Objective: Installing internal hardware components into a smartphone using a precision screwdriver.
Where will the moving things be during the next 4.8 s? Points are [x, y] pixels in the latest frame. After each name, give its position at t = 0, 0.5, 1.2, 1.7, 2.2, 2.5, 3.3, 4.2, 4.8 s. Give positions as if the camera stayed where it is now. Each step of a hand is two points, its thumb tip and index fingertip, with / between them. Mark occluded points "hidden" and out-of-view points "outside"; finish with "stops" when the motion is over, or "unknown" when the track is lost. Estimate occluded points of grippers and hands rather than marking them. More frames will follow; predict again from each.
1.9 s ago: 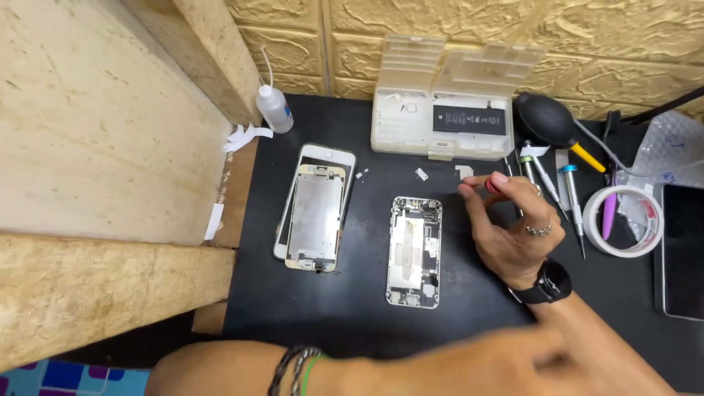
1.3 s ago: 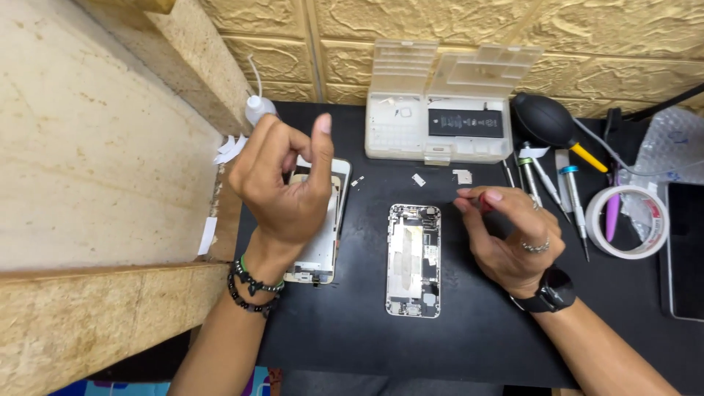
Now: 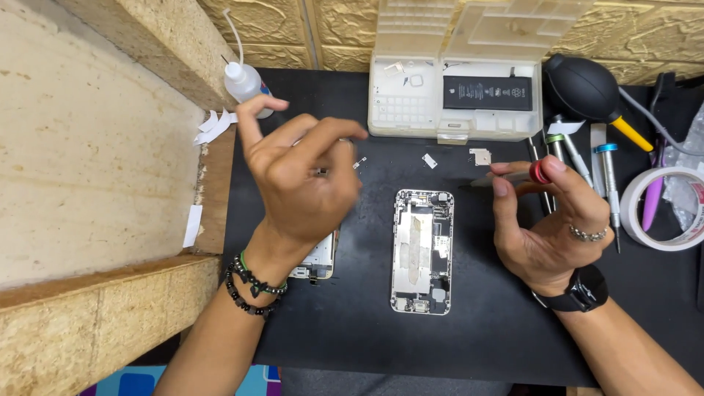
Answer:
left hand: [321, 142]/[370, 133] [386, 210]/[396, 215] [385, 209]/[381, 213] [390, 214]/[391, 220] [388, 214]/[385, 219] [344, 154]/[368, 162] [406, 208]/[403, 211] [396, 203]/[414, 209] [407, 185]/[385, 213]
right hand: [504, 175]/[550, 168] [500, 178]/[543, 171] [497, 185]/[543, 180] [497, 185]/[541, 181] [496, 186]/[541, 181] [498, 184]/[546, 176] [496, 181]/[538, 173] stops

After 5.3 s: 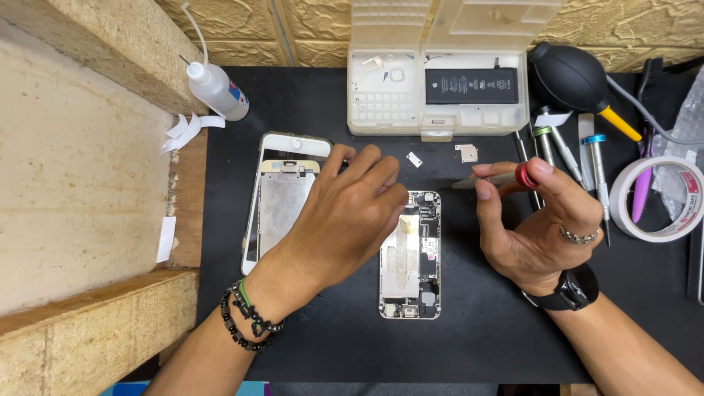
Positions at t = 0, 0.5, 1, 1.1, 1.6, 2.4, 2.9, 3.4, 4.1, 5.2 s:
left hand: [396, 193]/[383, 211] [399, 206]/[375, 219] [399, 198]/[375, 218] [399, 197]/[374, 219] [291, 100]/[296, 84] [335, 156]/[333, 162] [320, 159]/[323, 177] [311, 164]/[332, 171] [319, 141]/[328, 148] [347, 120]/[342, 107]
right hand: [486, 180]/[530, 177] [485, 180]/[536, 173] [484, 178]/[534, 172] [482, 179]/[533, 173] [482, 174]/[529, 165] [485, 172]/[531, 164] [487, 173]/[535, 164] [488, 175]/[537, 167] [487, 174]/[535, 168] [481, 168]/[527, 160]

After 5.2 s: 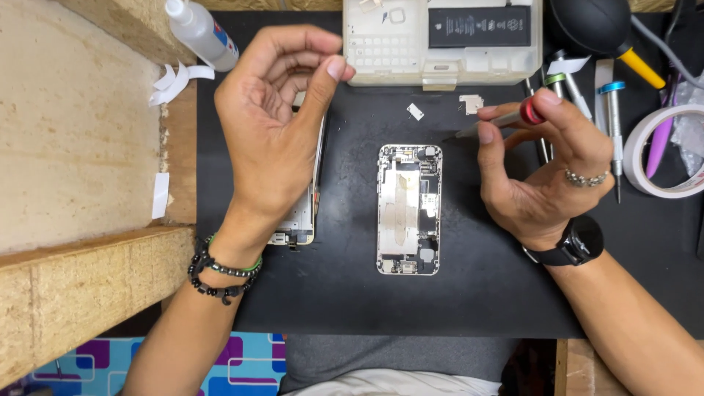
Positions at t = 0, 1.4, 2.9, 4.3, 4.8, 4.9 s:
red-capped precision screwdriver: [502, 121] [502, 118] [505, 121] [500, 112] [537, 103] [549, 99]
tiny metal bracket: hidden hidden [331, 53] [339, 47] [390, 106] [389, 103]
left hand: [340, 58]/[334, 42] [327, 45]/[322, 36] [331, 51]/[327, 47] [334, 49]/[335, 37] [392, 104]/[385, 105] [389, 104]/[385, 106]
right hand: [489, 117]/[542, 102] [494, 114]/[548, 99] [497, 120]/[549, 106] [490, 112]/[540, 95] [525, 104]/[595, 79] [542, 97]/[624, 71]

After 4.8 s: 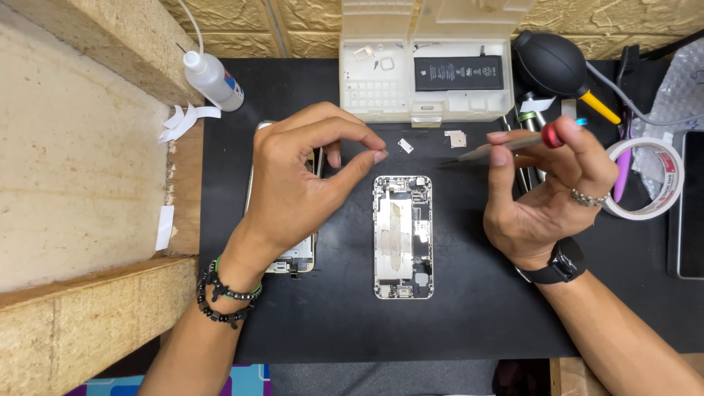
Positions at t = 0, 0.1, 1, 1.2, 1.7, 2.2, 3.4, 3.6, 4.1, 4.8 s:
red-capped precision screwdriver: [512, 146] [521, 143] [504, 169] [505, 163] [499, 162] [486, 161] [456, 194] [454, 194] [450, 198] [436, 209]
tiny metal bracket: [384, 152] [382, 149] [353, 115] [350, 114] [385, 159] [389, 171] [401, 175] [401, 176] [400, 177] [396, 181]
left hand: [385, 148]/[379, 150] [382, 148]/[379, 151] [352, 121]/[351, 113] [350, 119]/[346, 112] [385, 160]/[385, 161] [389, 172]/[392, 170] [396, 175]/[404, 170] [395, 177]/[404, 174] [391, 171]/[395, 186] [381, 172]/[387, 181]
right hand: [501, 146]/[557, 128] [515, 141]/[580, 122] [499, 174]/[553, 184] [498, 165]/[552, 152] [493, 163]/[544, 151] [480, 165]/[513, 148] [411, 179]/[416, 171] [412, 180]/[414, 171] [408, 183]/[412, 169] [407, 191]/[407, 183]

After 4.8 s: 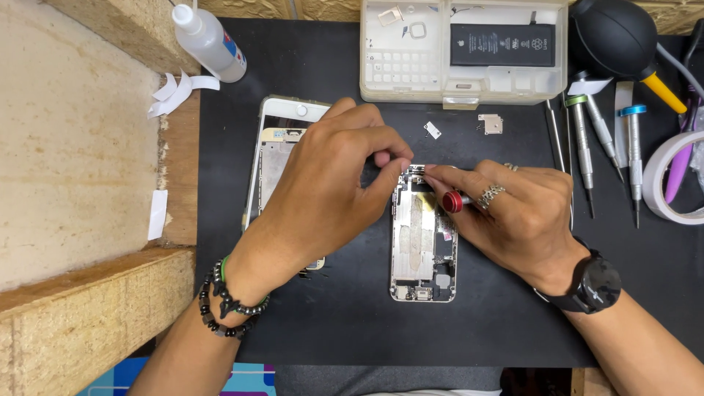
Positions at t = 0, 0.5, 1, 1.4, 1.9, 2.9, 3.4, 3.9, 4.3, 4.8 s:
red-capped precision screwdriver: [464, 201] [476, 200] [479, 200] [473, 203] [450, 208] [452, 202] [456, 198] [489, 186] stops
tiny metal bracket: [419, 168] [432, 165] [436, 164] [427, 169] [408, 177] [408, 177] [413, 177] [440, 160] [443, 156] [446, 156]
left hand: [405, 158]/[411, 169] [402, 171]/[380, 187] [385, 174]/[373, 196] [382, 181]/[369, 192] [375, 180]/[362, 196] [380, 173]/[362, 197] [379, 180]/[362, 201] [387, 179]/[365, 200] [404, 183]/[375, 201] [394, 198]/[380, 210]
right hand: [431, 180]/[432, 171] [438, 171]/[445, 165] [442, 170]/[446, 164] [437, 174]/[441, 169] [418, 189]/[418, 179] [416, 187]/[421, 178] [422, 184]/[427, 176] [447, 162]/[452, 163] [454, 156]/[457, 158] [455, 158]/[459, 158]

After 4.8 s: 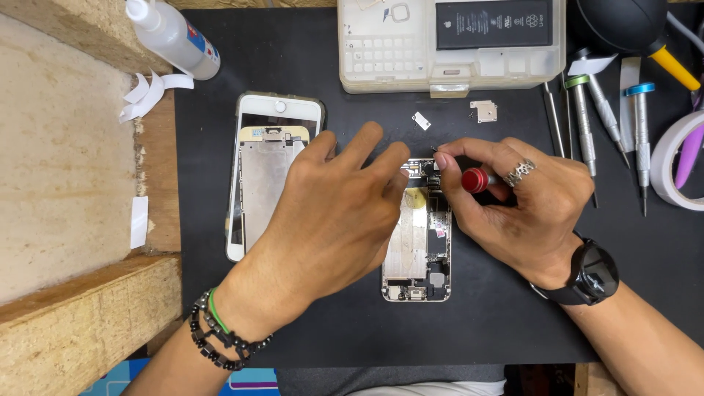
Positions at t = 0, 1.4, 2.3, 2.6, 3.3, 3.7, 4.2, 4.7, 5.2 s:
red-capped precision screwdriver: [486, 180] [487, 179] [489, 179] [489, 179] [483, 186] [475, 193] [470, 199] [456, 190] [451, 184]
tiny metal bracket: [435, 150] [434, 150] [435, 148] [436, 147] [428, 158] [419, 165] [414, 164] [402, 168] [394, 167]
left hand: [382, 195]/[368, 209] [379, 189]/[356, 205] [380, 194]/[358, 208] [385, 200]/[362, 210] [369, 157]/[410, 151] [417, 159]/[405, 169] [408, 161]/[404, 176] [390, 156]/[390, 166] [367, 164]/[375, 169]
right hand: [445, 151]/[449, 151] [444, 151]/[448, 151] [446, 148]/[450, 150] [447, 146]/[450, 151] [438, 158]/[441, 157] [429, 170]/[432, 163] [421, 176]/[427, 164] [412, 175]/[417, 165] [409, 175]/[411, 163]

